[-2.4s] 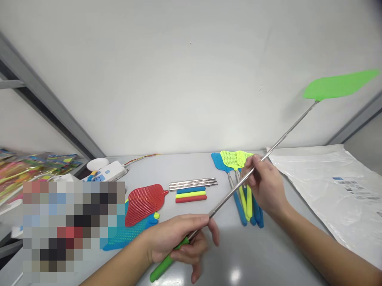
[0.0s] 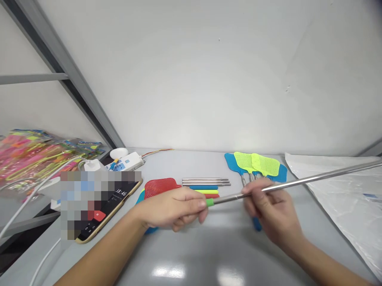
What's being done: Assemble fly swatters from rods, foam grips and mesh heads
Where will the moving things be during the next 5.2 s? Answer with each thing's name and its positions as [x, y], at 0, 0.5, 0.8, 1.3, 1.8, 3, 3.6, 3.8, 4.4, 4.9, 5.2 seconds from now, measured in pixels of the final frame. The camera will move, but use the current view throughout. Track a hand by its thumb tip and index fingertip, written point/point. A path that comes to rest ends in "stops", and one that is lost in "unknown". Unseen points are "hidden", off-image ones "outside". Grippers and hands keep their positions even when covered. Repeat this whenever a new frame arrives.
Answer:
green telescopic fly swatter: [301, 181] [298, 169] [303, 176] [312, 180] [287, 174] [252, 184] [241, 163] [238, 160] [270, 158] [255, 162] [253, 162]
left hand: [207, 201]/[201, 221] [204, 197]/[198, 216] [203, 198]/[195, 218] [206, 199]/[197, 220] [200, 195]/[190, 213] [208, 198]/[198, 220] [215, 192]/[215, 208] [219, 202]/[220, 213] [224, 202]/[229, 213] [218, 207]/[222, 214] [216, 205]/[221, 213]
right hand: [257, 185]/[248, 190] [263, 173]/[259, 184] [275, 170]/[263, 181] [256, 182]/[237, 191] [298, 161]/[275, 173] [257, 180]/[238, 178] [229, 174]/[223, 182] [228, 171]/[231, 184] [263, 173]/[262, 185] [264, 180]/[257, 183] [259, 177]/[258, 180]

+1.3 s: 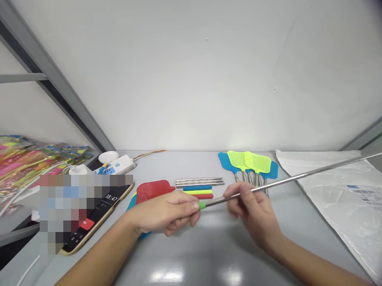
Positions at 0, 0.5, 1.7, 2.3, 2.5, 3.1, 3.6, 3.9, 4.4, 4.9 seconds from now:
green telescopic fly swatter: [295, 177] [273, 173] [240, 184] [230, 164] [228, 161] [260, 157] [247, 162] [245, 162] [249, 169] [249, 169]
left hand: [198, 201]/[189, 223] [192, 197]/[182, 216] [200, 200]/[191, 222] [207, 193]/[207, 209] [212, 203]/[213, 214] [216, 202]/[222, 213] [211, 208]/[216, 214] [209, 206]/[215, 214] [208, 219]/[211, 220] [147, 229]/[152, 222]
right hand: [247, 181]/[229, 191] [286, 159]/[265, 171] [247, 179]/[229, 178] [221, 175]/[215, 182] [219, 171]/[223, 184] [254, 171]/[254, 183] [256, 178]/[250, 182] [252, 176]/[250, 178] [195, 175]/[198, 180] [190, 180]/[194, 184]

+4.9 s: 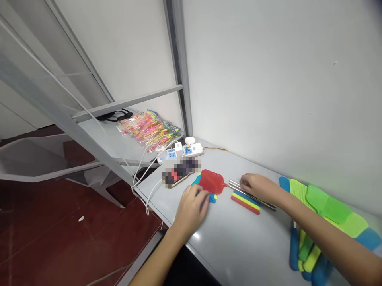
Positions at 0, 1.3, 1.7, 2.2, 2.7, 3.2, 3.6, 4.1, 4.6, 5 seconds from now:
telescopic metal rod: [252, 191] [357, 284] [346, 258] [286, 210] [285, 212] [279, 212] [271, 206] [270, 214] [276, 220] [268, 227]
red foam grip: [245, 205] [243, 214] [250, 214] [246, 216] [247, 216] [246, 214] [245, 214] [246, 218] [237, 215] [235, 223]
left hand: [208, 198]/[211, 196] [232, 210]/[234, 211] [254, 216]/[257, 216] [250, 222]/[259, 223] [248, 218]/[258, 220] [249, 217]/[258, 217] [248, 217]/[259, 217] [250, 219]/[254, 226] [223, 179]/[246, 194] [229, 184]/[247, 205]
right hand: [243, 184]/[244, 188] [311, 231]/[302, 216] [314, 239]/[293, 240] [261, 206]/[256, 214] [261, 208]/[255, 216] [257, 209]/[251, 215] [254, 208]/[249, 213] [276, 196]/[265, 217] [322, 199]/[304, 230] [318, 207]/[288, 243]

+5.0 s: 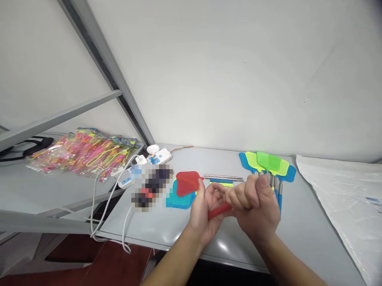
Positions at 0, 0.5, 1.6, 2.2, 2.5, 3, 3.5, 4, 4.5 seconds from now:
telescopic metal rod: [242, 200] [244, 189] [216, 209] [215, 212] [216, 206] [203, 215] [193, 221] [172, 219] [179, 211]
red foam grip: [219, 211] [217, 200] [198, 191] [198, 198] [196, 196] [187, 221] [175, 239] [161, 258] [169, 249]
red mesh swatter head: [187, 183] [187, 183] [187, 183] [187, 183] [187, 183] [187, 183] [187, 183] [187, 183] [191, 169]
left hand: [204, 180]/[223, 191] [213, 198]/[215, 203] [180, 175]/[198, 184] [178, 181]/[195, 191] [179, 187]/[192, 194] [196, 215]/[194, 226] [189, 223]/[193, 232] [173, 205]/[182, 205] [181, 200]/[186, 204]
right hand: [263, 172]/[255, 206] [263, 170]/[252, 187] [215, 213]/[211, 224] [214, 215]/[214, 227] [216, 211]/[215, 221] [201, 219]/[205, 223] [196, 214]/[198, 221] [184, 190]/[183, 169] [190, 160]/[190, 164]

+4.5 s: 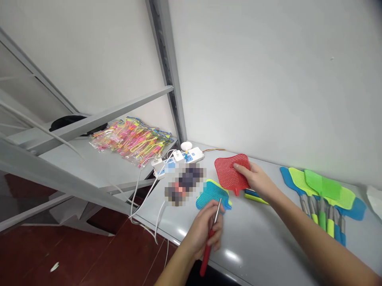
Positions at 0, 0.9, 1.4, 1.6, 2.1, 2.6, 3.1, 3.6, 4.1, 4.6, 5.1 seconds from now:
telescopic metal rod: [216, 216] [273, 225] [278, 226] [282, 224] [294, 230] [314, 226] [337, 231] [360, 232] [367, 232] outside outside
red foam grip: [207, 256] [251, 256] [255, 259] [259, 258] [272, 251] [271, 261] hidden hidden hidden hidden hidden
red mesh swatter head: [232, 173] [310, 201] [308, 199] [315, 197] [334, 202] [364, 206] outside outside outside hidden hidden
left hand: [218, 205]/[224, 211] [285, 219]/[286, 227] [289, 217]/[289, 233] [295, 216]/[294, 233] [303, 219]/[310, 233] [309, 232]/[303, 247] [330, 239]/[313, 251] [321, 239]/[307, 249] [299, 235]/[284, 241] [293, 234]/[277, 237] [290, 234]/[273, 237]
right hand: [235, 164]/[231, 168] [324, 202]/[305, 196] [319, 197]/[300, 191] [322, 197]/[303, 191] [344, 201]/[326, 200] [345, 208]/[353, 229] [347, 220]/[322, 225] [351, 223]/[326, 228] [337, 221]/[319, 226] [347, 224]/[328, 225] [357, 224]/[341, 228]

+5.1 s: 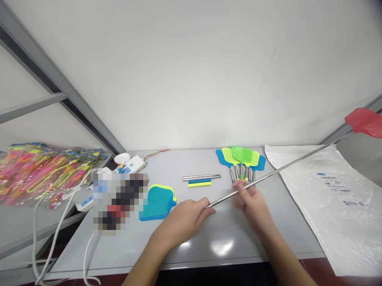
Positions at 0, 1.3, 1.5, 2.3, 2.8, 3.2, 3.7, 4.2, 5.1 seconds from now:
telescopic metal rod: [272, 174] [247, 188] [247, 189] [251, 198] [250, 193] [234, 193] [221, 193] [207, 184] [239, 173]
red foam grip: hidden [153, 190] [151, 193] [162, 201] [169, 199] [167, 196] [182, 195] [168, 191] [232, 201]
red mesh swatter head: [366, 122] [354, 188] [358, 186] [345, 199] [334, 188] [304, 189] [268, 189] [251, 175] [249, 141]
left hand: [211, 210]/[203, 218] [144, 189]/[149, 186] [141, 192]/[147, 187] [154, 200]/[160, 198] [163, 198]/[167, 197] [157, 195]/[164, 193] [170, 193]/[173, 194] [160, 191]/[163, 192] [237, 203]/[238, 213]
right hand: [243, 182]/[240, 189] [247, 184]/[238, 186] [242, 187]/[234, 187] [243, 191]/[236, 192] [237, 190]/[230, 196] [238, 186]/[228, 187] [229, 187]/[219, 190] [249, 179]/[239, 188] [232, 188]/[232, 196]

